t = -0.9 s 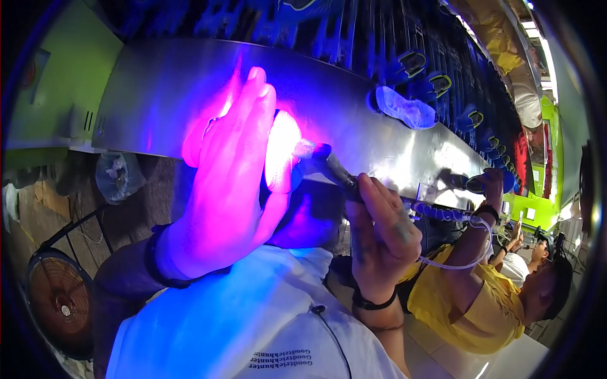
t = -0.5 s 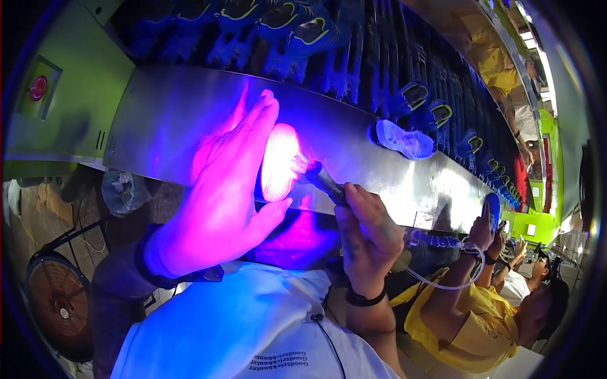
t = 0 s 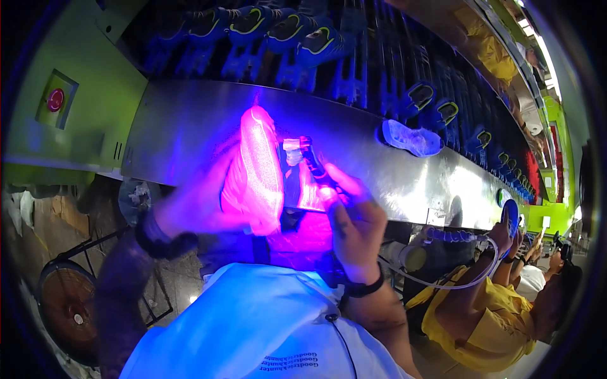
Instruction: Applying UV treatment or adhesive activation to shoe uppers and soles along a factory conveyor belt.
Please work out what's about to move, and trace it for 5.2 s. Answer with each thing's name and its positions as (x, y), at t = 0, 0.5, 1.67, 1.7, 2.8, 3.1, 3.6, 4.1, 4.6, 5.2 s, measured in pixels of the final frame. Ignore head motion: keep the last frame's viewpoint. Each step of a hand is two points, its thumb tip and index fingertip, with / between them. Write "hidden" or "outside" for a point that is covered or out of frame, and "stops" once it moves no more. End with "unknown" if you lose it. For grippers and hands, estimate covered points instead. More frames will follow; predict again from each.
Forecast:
blue sneaker with lime trim: (256, 172) (263, 206) (249, 192) (247, 191) (249, 185) (250, 181) (254, 206) (249, 222) (258, 186) (403, 99)
dark-handled applicator brush with hose: (313, 163) (318, 188) (306, 217) (305, 217) (328, 183) (325, 183) (323, 208) (317, 224) (342, 181) (382, 173)
left hand: (254, 227)/(243, 140) (247, 264)/(243, 180) (243, 218)/(222, 148) (240, 213)/(218, 146) (208, 150)/(229, 150) (202, 167)/(230, 152) (216, 194)/(257, 198) (217, 224)/(263, 243) (234, 173)/(282, 188) (415, 95)/(409, 75)
right hand: (325, 196)/(329, 169) (336, 220)/(337, 191) (322, 239)/(324, 214) (322, 240)/(323, 215) (355, 213)/(356, 186) (360, 213)/(357, 185) (360, 221)/(357, 208) (346, 238)/(345, 219) (344, 195)/(351, 176) (381, 185)/(384, 172)

